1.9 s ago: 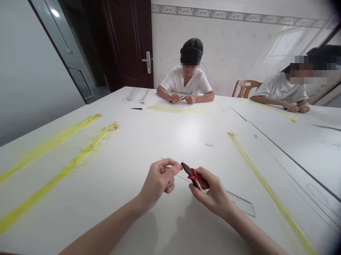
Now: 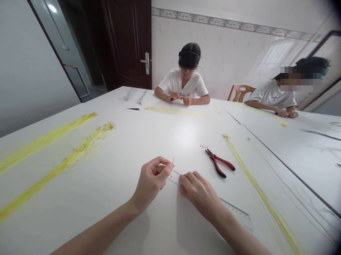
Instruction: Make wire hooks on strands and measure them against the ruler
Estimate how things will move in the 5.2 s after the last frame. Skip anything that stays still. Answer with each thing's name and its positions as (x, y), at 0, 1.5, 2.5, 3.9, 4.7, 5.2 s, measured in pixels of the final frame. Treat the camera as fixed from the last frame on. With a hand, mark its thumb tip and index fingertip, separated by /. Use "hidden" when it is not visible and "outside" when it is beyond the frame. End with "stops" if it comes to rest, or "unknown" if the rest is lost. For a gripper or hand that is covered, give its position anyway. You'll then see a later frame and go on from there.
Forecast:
clear plastic ruler: (211, 196) (235, 173) (236, 171) (236, 171) (235, 172) (236, 174)
gold wire hook on a thin strand: (173, 161) (174, 171) (175, 169) (179, 171) (179, 174) (181, 176)
left hand: (171, 164)/(169, 173) (172, 177)/(165, 185) (172, 176)/(170, 185) (174, 178)/(173, 188) (174, 182)/(174, 190) (173, 186)/(178, 189)
right hand: (186, 182)/(183, 184) (226, 173)/(216, 182) (224, 171)/(216, 178) (220, 170)/(216, 179) (220, 171)/(217, 181) (222, 173)/(217, 183)

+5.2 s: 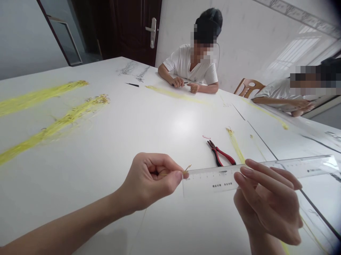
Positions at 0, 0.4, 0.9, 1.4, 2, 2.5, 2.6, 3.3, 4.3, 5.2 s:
clear plastic ruler: (260, 175) (260, 177) (261, 177) (260, 177) (260, 176) (259, 178) (261, 178) (260, 177) (260, 177) (270, 173)
gold wire hook on a thin strand: (188, 169) (189, 170) (189, 171) (189, 170) (188, 171) (186, 170) (184, 170) (187, 169) (188, 170) (183, 161)
left hand: (177, 179)/(183, 184) (178, 180)/(180, 188) (177, 180)/(179, 187) (178, 180)/(180, 187) (178, 180)/(180, 187) (176, 179)/(178, 186) (174, 179)/(176, 185) (177, 179)/(175, 187) (178, 180)/(175, 188) (174, 166)/(175, 174)
right hand: (238, 170)/(232, 181) (239, 173)/(235, 185) (237, 173)/(235, 187) (240, 174)/(236, 187) (239, 174)/(235, 187) (242, 173)/(238, 187) (244, 171)/(242, 190) (240, 171)/(237, 190) (242, 171)/(235, 187) (244, 166)/(238, 176)

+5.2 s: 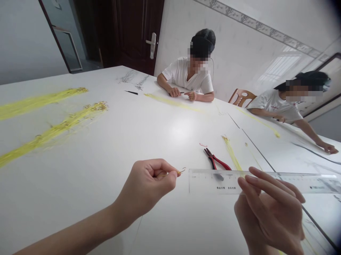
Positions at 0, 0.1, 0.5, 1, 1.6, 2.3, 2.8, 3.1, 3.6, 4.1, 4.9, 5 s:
clear plastic ruler: (266, 183) (266, 183) (259, 183) stops
left hand: (174, 175)/(174, 184) (174, 175)/(172, 185) (179, 171)/(178, 186) (179, 174)/(177, 188) (180, 179)/(174, 189) (179, 175)/(179, 187) (178, 178)/(179, 188) (178, 178)/(178, 189) (177, 178)/(178, 190) (177, 178)/(178, 189) stops
right hand: (242, 176)/(236, 185) (242, 177)/(235, 187) (237, 179)/(231, 186) (236, 178)/(231, 186) (235, 179)/(232, 187) (237, 178)/(229, 186) (235, 179)/(230, 186) stops

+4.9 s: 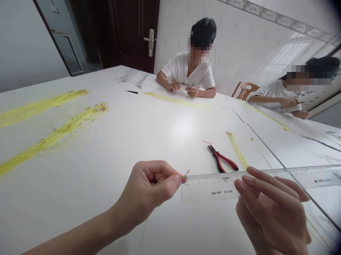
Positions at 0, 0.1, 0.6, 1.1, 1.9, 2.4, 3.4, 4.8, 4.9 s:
clear plastic ruler: (264, 182) (263, 182) (264, 182) (264, 181) (264, 182) (264, 182) (274, 176) (340, 198) outside
gold wire hook on a thin strand: (188, 173) (187, 173) (187, 173) (187, 174) (186, 174) (187, 175) (176, 157) (175, 152) (175, 151)
left hand: (178, 180)/(178, 192) (178, 181)/(177, 192) (178, 182)/(174, 193) (176, 182)/(178, 193) (179, 181)/(175, 193) (178, 182)/(174, 194) (172, 161)/(168, 171) (172, 154)/(171, 158) (172, 155)/(172, 158)
right hand: (238, 175)/(234, 187) (238, 176)/(233, 188) (238, 176)/(233, 187) (239, 177)/(234, 187) (237, 178)/(235, 189) (238, 177)/(235, 186) (253, 175)/(248, 174) (340, 194)/(323, 182) (320, 192)/(313, 184)

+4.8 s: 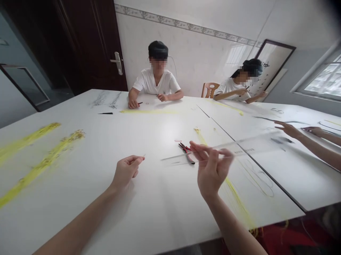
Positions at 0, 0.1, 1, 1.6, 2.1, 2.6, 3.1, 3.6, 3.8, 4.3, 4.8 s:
clear plastic ruler: (214, 154) (237, 158) (174, 166) (173, 162) (173, 164) (175, 164) (175, 165) (176, 165) (177, 164) stops
gold wire hook on a thin strand: (144, 156) (144, 155) (139, 161) (138, 159) (138, 165) (140, 168) stops
left hand: (142, 158)/(143, 161) (142, 158)/(143, 161) (137, 164)/(134, 174) (136, 165)/(130, 174) (133, 174)/(128, 181) (135, 176)/(132, 182) (135, 177)/(126, 185) stops
right hand: (214, 152)/(209, 148) (206, 154)/(203, 150) (170, 165)/(162, 158) (171, 164)/(166, 154) (174, 165)/(164, 156) (178, 166)/(165, 157) stops

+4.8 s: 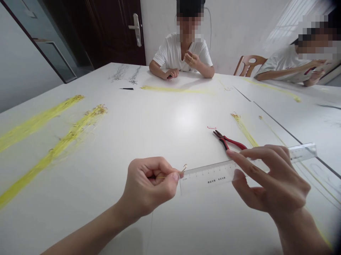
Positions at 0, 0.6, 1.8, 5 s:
clear plastic ruler: (247, 166) (247, 166) (224, 197) (207, 188)
gold wire hook on a thin strand: (184, 168) (184, 168) (176, 152) hidden
left hand: (176, 178)/(168, 188) (175, 178)/(169, 187) (171, 159)/(175, 164) (95, 122)/(98, 121)
right hand: (239, 166)/(228, 154) (239, 166)/(229, 155) (187, 177)/(180, 162) (171, 166)/(172, 158)

